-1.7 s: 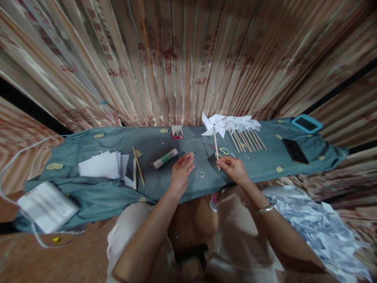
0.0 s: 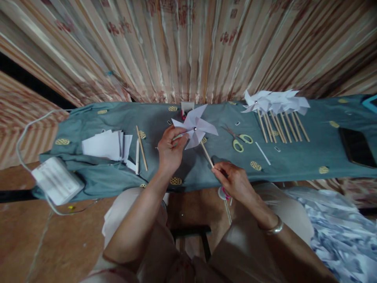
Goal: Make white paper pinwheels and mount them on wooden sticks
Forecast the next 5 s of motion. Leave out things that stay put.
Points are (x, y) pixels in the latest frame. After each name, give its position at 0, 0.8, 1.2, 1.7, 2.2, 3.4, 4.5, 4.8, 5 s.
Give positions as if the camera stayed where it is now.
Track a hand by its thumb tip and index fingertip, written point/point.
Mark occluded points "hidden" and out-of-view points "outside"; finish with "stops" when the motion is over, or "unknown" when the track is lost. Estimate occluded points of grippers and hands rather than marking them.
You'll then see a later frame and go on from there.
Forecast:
white paper pinwheel on a wooden stick: (197, 134) (197, 134) (197, 135) (196, 135) (197, 134) (261, 102) (259, 105) (268, 107) (266, 107)
left hand: (189, 135)/(186, 134) (188, 134)/(186, 136) (190, 134)/(187, 136) (190, 133)/(187, 134) (190, 134)/(182, 125) (189, 135)/(179, 123) (193, 137)/(183, 125) stops
right hand: (214, 169)/(214, 172) (214, 170)/(215, 174) (213, 170)/(214, 174) (213, 171)/(213, 174) (213, 170)/(215, 174) (263, 137)/(262, 139) (266, 129)/(263, 133) (275, 130)/(273, 135) (273, 131)/(272, 135)

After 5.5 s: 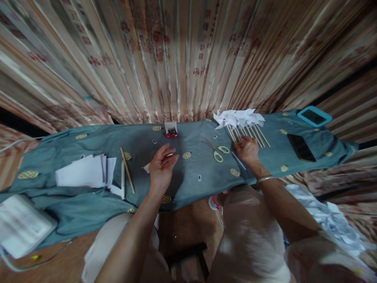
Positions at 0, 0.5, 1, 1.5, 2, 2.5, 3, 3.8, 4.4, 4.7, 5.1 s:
right hand: (235, 144)/(235, 147) (234, 145)/(234, 148) (236, 142)/(237, 145) (249, 140)/(249, 141) (245, 134)/(247, 138) (251, 134)/(252, 136) (244, 137)/(244, 140) (240, 138)/(241, 140) (243, 138)/(241, 140) (244, 138)/(243, 139) (245, 137)/(244, 138)

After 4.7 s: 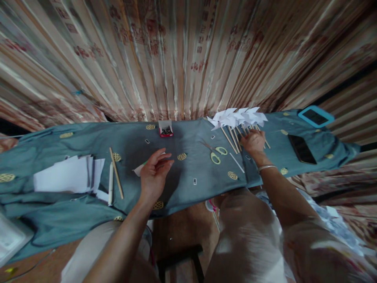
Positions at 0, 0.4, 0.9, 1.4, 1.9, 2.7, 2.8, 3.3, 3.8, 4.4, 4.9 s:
left hand: (173, 161)/(165, 151) (173, 161)/(165, 151) (174, 162)/(166, 152) (178, 166)/(174, 157) (168, 170)/(165, 162) (194, 187)/(196, 176) (194, 186)/(196, 176) (189, 187)/(192, 177) (187, 187)/(191, 177) (185, 190)/(187, 178) unknown
right hand: (243, 138)/(242, 140) (244, 138)/(243, 139) (243, 136)/(244, 136) (238, 136)/(239, 138) (237, 136)/(240, 137) (235, 138)/(238, 140) (235, 138)/(238, 139) (228, 141)/(230, 143) (231, 140)/(233, 142) (226, 136)/(228, 137) (190, 155)/(189, 156)

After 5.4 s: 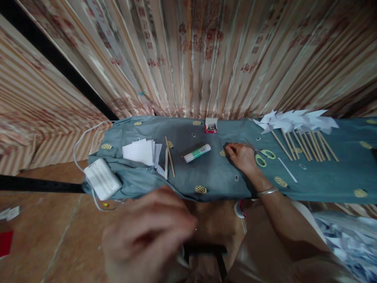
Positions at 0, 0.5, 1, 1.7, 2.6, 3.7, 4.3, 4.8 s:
white paper square: hidden hidden hidden (136, 150) (224, 167) (225, 167) stops
left hand: (191, 234)/(191, 235) (154, 164)/(151, 156) (149, 162)/(149, 161) (144, 158)/(145, 157) (227, 180)/(230, 178) (211, 182)/(214, 179) (213, 180)/(216, 174) (220, 172)/(222, 160)
right hand: (228, 148)/(227, 148) (227, 146)/(226, 147) (230, 147)/(228, 147) (229, 147)/(228, 147) (247, 150)/(243, 150) (226, 185)/(217, 186) (240, 178)/(231, 174) (223, 172)/(221, 157)

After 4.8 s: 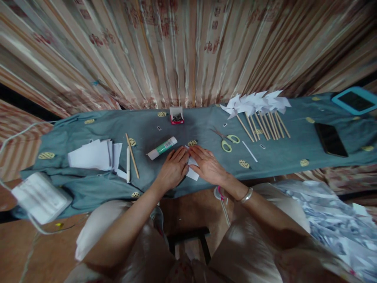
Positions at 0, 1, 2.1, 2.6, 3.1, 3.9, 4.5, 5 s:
left hand: (187, 166)/(190, 153) (188, 177)/(191, 172) (187, 192)/(197, 177) (189, 193)/(196, 177) (189, 193)/(196, 176) (187, 190)/(196, 176) (186, 188)/(196, 175) (174, 200)/(180, 182)
right hand: (191, 165)/(187, 151) (200, 184)/(195, 167) (194, 161)/(194, 162) (193, 159)/(192, 161) (192, 158)/(192, 160) (192, 157)/(192, 159) (195, 163)/(199, 149) (212, 161)/(210, 150)

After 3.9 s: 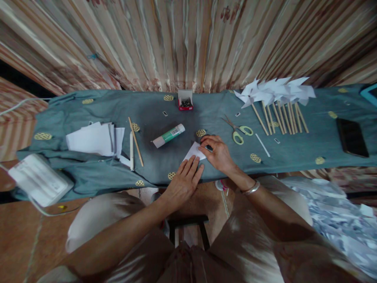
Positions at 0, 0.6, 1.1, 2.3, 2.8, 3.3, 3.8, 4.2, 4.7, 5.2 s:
white paper square: (195, 153) (197, 153) (197, 154) (205, 152) (201, 161) (198, 161) stops
left hand: (193, 181)/(203, 167) (191, 178)/(202, 166) (178, 189)/(186, 172) (201, 165)/(202, 163) (192, 170)/(194, 167) (189, 171)/(191, 170) (186, 168)/(189, 159) (187, 169)/(191, 164) (193, 173)/(197, 163) (199, 182)/(202, 164)
right hand: (199, 147)/(200, 149) (203, 153)/(207, 139) (221, 152)/(220, 141) (211, 147)/(207, 137) (215, 168)/(205, 161) (207, 165)/(207, 165) (205, 162)/(207, 164) (203, 159)/(203, 161) stops

